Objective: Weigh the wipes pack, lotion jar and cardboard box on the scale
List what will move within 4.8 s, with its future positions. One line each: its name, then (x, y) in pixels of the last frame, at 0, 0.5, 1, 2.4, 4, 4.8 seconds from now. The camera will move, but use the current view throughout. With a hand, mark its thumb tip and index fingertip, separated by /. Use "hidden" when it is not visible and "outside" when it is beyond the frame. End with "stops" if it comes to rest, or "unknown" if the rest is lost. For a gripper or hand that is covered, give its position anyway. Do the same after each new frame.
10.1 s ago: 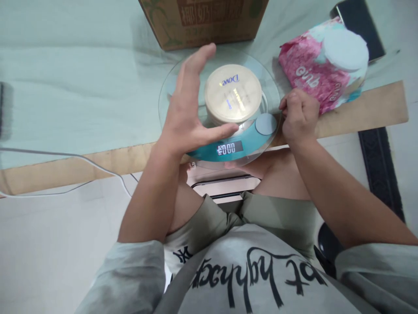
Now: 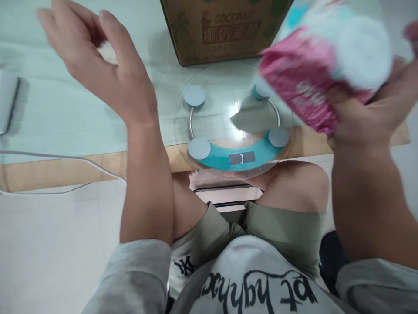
cream Dove lotion jar: (109, 55) (157, 68) (201, 80) (245, 106) (116, 81) (116, 81)
pink wipes pack with white lid: (323, 68) (333, 84) (333, 84) (333, 84) (288, 72) (242, 108)
right hand: (318, 99)/(379, 36) (333, 113)/(347, 101) (313, 117)/(303, 112) (297, 113)/(294, 112) (292, 106)/(295, 68) (325, 125)/(333, 142)

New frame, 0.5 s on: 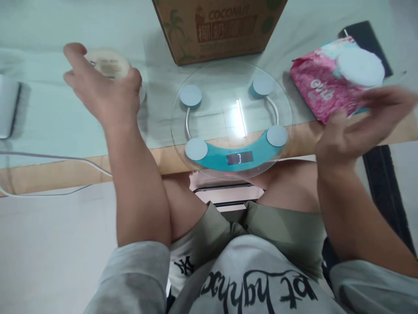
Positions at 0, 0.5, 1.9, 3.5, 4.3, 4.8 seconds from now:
cream Dove lotion jar: (145, 79) (195, 81) (243, 105) (110, 83) stops
pink wipes pack with white lid: (336, 80) (336, 80) (336, 80) (285, 69) (239, 108) (239, 108)
right hand: (335, 110)/(350, 97) (315, 114)/(305, 109) (298, 111)/(296, 110) (291, 105)/(293, 64) (326, 124)/(336, 140) (293, 115)/(310, 133)

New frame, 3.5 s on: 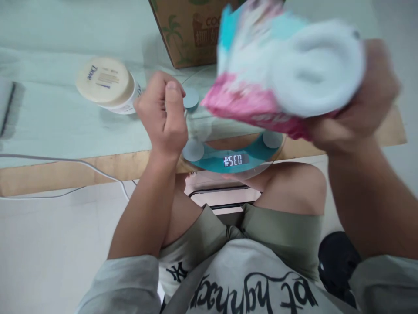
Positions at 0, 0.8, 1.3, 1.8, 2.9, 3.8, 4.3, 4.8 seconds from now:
cream Dove lotion jar: (108, 84) (108, 84) (108, 84) (108, 84) (108, 84) (108, 75) (246, 109) (244, 109)
pink wipes pack with white lid: (281, 74) (236, 110) (236, 110) hidden (342, 64) (333, 84) stops
left hand: (178, 87)/(184, 103) (201, 111)/(171, 128) (206, 106)/(176, 125) (209, 111)/(177, 125) (168, 89)/(153, 120) (139, 101)/(73, 71) (249, 153)/(253, 90) unknown
right hand: (287, 108)/(288, 69) (320, 127)/(330, 143) (288, 119)/(306, 136) unknown

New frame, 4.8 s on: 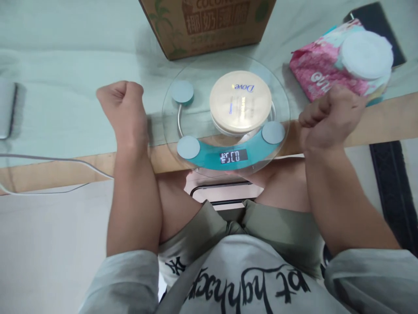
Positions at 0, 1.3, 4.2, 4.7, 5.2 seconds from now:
brown coconut-print cardboard box: (208, 24) (208, 24) hidden hidden (238, 66)
right hand: (336, 82)/(330, 111) (303, 91)/(306, 120) unknown

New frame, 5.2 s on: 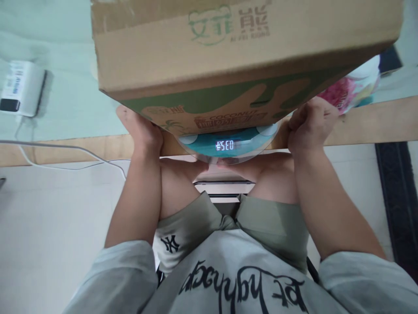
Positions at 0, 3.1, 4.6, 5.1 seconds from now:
left hand: (127, 95)/(140, 103) outside/(112, 7) (171, 70)/(155, 83) unknown

